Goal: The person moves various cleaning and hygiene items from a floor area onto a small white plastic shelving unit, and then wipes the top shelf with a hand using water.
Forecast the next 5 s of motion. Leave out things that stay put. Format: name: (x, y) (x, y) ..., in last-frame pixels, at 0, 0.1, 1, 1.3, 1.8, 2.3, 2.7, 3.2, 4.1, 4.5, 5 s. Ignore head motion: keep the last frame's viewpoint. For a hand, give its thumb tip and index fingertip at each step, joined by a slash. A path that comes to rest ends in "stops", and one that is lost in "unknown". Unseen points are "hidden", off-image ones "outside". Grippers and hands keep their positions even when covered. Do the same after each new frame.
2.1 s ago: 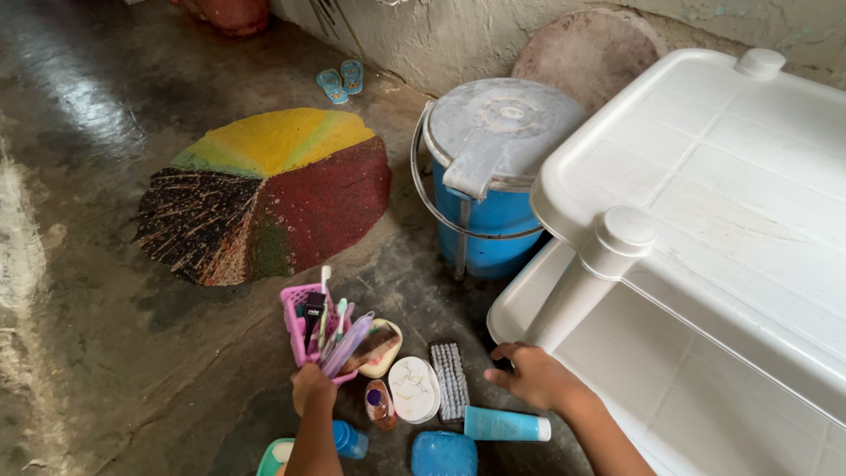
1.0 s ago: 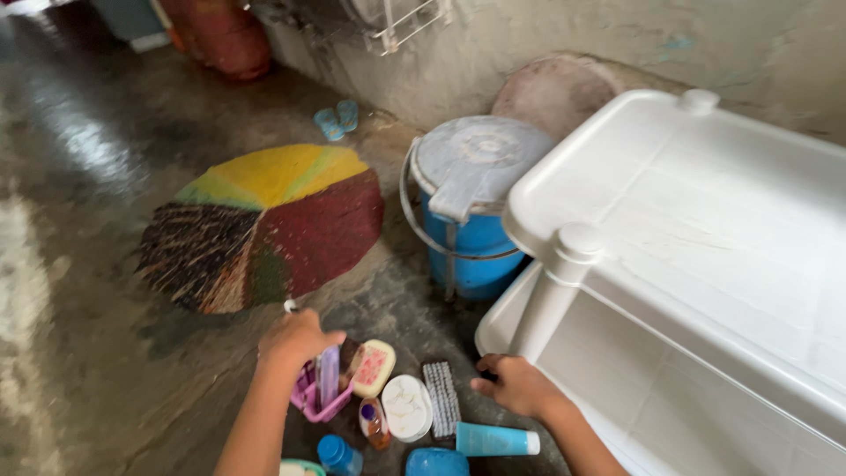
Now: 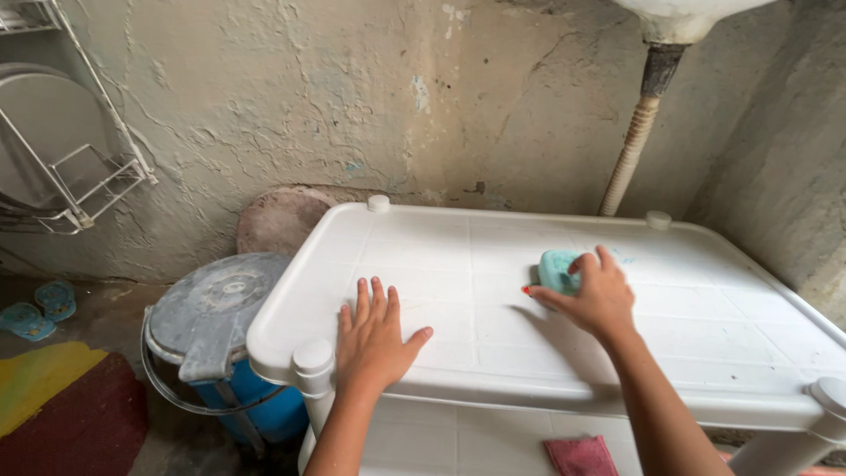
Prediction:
mint green soap case: (562, 271) (565, 276) (531, 300) (471, 311) (458, 327) (389, 356) outside outside outside outside outside
left hand: (429, 328)/(389, 286) (430, 327)/(390, 286) (412, 312)/(385, 299) (413, 306)/(397, 310) (433, 302)/(408, 320) (361, 333)/(349, 323) outside outside outside outside outside
right hand: (531, 298)/(569, 273) (525, 312)/(564, 271) (517, 335)/(525, 270) (459, 341)/(467, 273) (457, 367)/(478, 297) (404, 377)/(406, 291) outside/(206, 473) outside outside outside outside

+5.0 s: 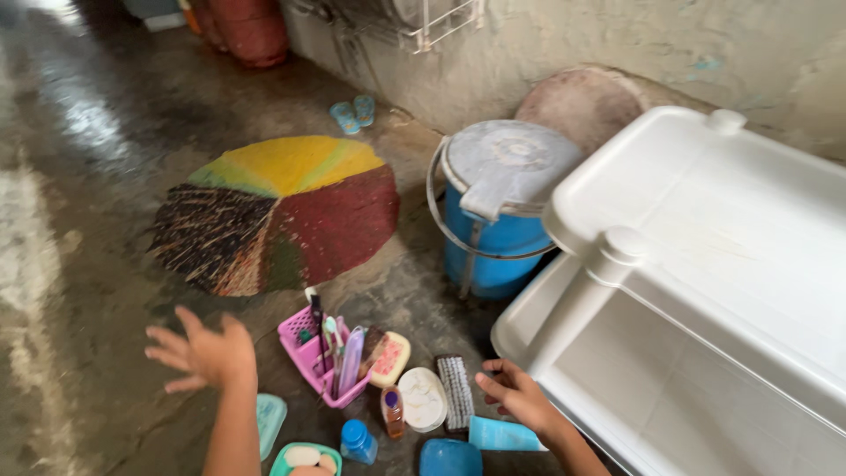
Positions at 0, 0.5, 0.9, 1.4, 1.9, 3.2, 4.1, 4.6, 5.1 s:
left hand: (230, 318)/(180, 309) (540, 196)/(518, 137) outside outside (845, 412)/(843, 284) outside outside outside outside
right hand: (479, 374)/(486, 369) (570, 363)/(564, 354) outside outside outside outside outside outside outside

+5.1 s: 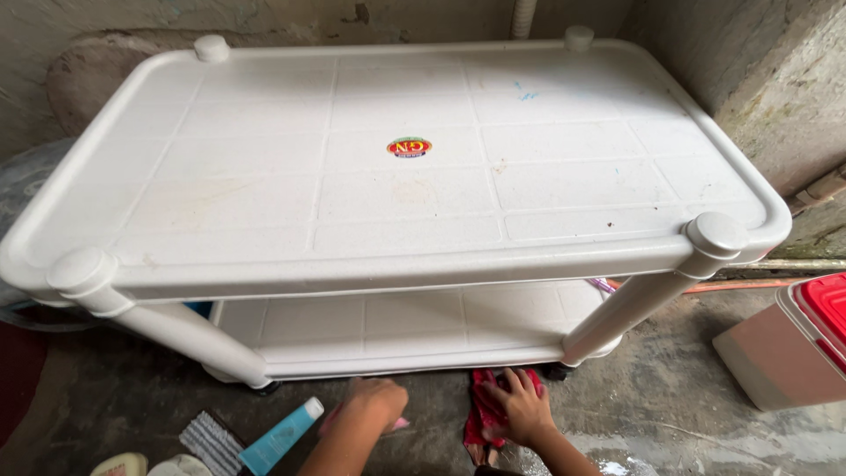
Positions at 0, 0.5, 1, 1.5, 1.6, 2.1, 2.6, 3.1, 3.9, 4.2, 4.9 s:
crumpled red cloth: (497, 413) (553, 466) (605, 454) stops
purple and white toothbrush: (600, 284) (600, 284) (600, 284) (628, 340) (633, 351) (662, 410) outside stops
square white plastic tub: (777, 354) (777, 354) (777, 354) (777, 354) (777, 354) (777, 354) (777, 354) (777, 354) (777, 354) (799, 370) (799, 428)
square red lid: (825, 309) (825, 309) (825, 309) (825, 309) (825, 309) (825, 309) (825, 309) (825, 309) (825, 309) outside outside
left hand: (394, 431)/(382, 423) (465, 418)/(475, 396) (555, 281)/(635, 193) (528, 283)/(610, 208) (526, 283)/(609, 207) (532, 282)/(615, 208) (536, 293)/(625, 215) (528, 285)/(628, 217) (537, 278)/(621, 212) (530, 279)/(606, 208) (533, 277)/(611, 213)
right hand: (488, 430)/(494, 387) (577, 454)/(585, 437) (652, 300)/(655, 290) (634, 250)/(630, 253) (624, 260)/(623, 258) (647, 442)/(653, 455) outside outside outside outside outside

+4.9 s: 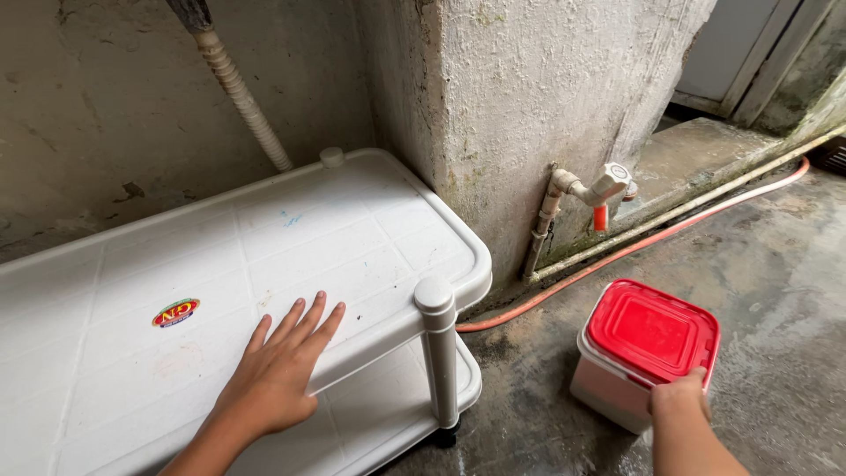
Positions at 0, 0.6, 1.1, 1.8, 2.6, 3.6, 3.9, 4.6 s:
square white plastic tub: (628, 377) (633, 426) (635, 413) (646, 408) (682, 407) stops
square red lid: (652, 332) (653, 380) (661, 380) (664, 379) (604, 293) (614, 325) (623, 329) (685, 398)
left hand: (287, 397)/(342, 308) (378, 339)/(354, 288) (583, 447)/(586, 421) (638, 418)/(603, 404) (611, 329)/(601, 311) (592, 364)/(605, 333) (595, 364)/(617, 339) (638, 445)/(666, 397)
right hand: (709, 367)/(690, 364) (706, 393)/(719, 410) (728, 402)/(746, 421) (745, 385)/(756, 413) (651, 410)/(646, 401) (650, 368)/(665, 392) (674, 353)/(693, 375) outside

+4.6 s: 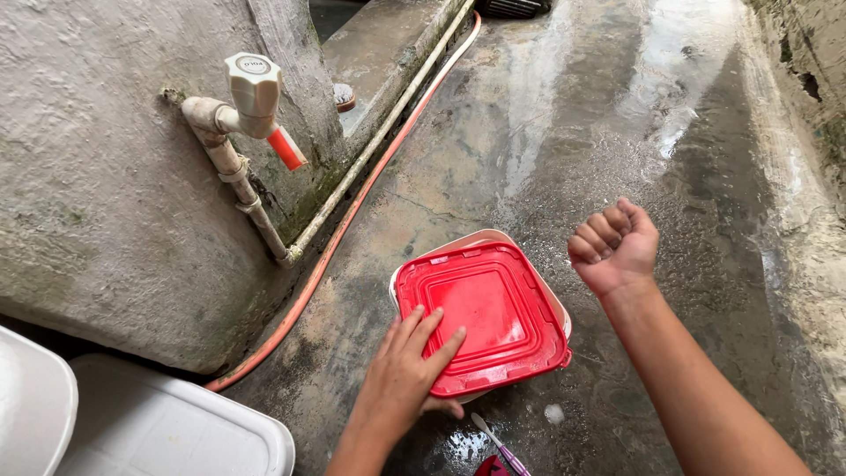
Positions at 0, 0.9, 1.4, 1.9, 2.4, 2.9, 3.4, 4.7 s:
square white plastic tub: (478, 337) (478, 337) (478, 337) (478, 337) (479, 346) outside hidden hidden
square red lid: (478, 317) (476, 294) (483, 297) (483, 297) (481, 313) (304, 434) hidden hidden
left hand: (460, 415)/(461, 333) (490, 367)/(468, 359) (504, 375)/(483, 367) (491, 340)/(458, 322) (436, 345)/(434, 353) outside unknown
right hand: (621, 198)/(627, 234) (612, 222)/(620, 256) (625, 226)/(633, 260) (637, 234)/(644, 268) (609, 254)/(616, 285) (480, 253)/(497, 290) unknown

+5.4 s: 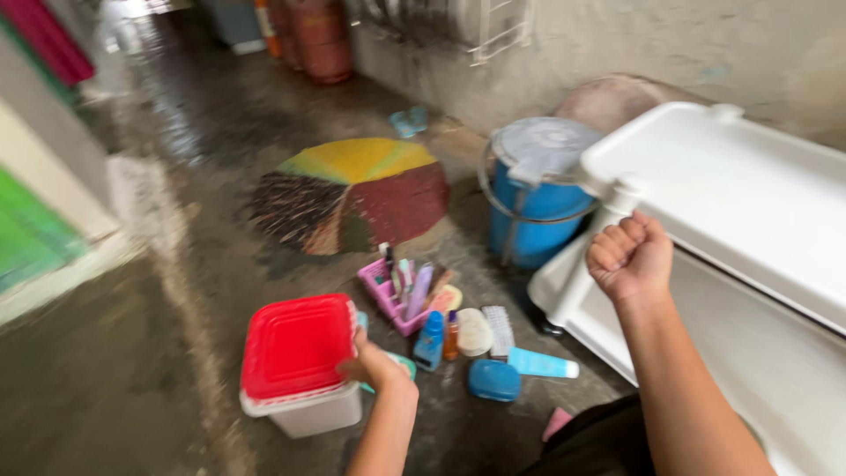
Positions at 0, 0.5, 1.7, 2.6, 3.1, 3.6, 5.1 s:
left hand: (362, 323)/(338, 360) (683, 223)/(695, 222) unknown
right hand: (636, 210)/(645, 246) outside outside outside (699, 366)/(726, 383) (798, 367)/(816, 379) (738, 203)/(759, 191)

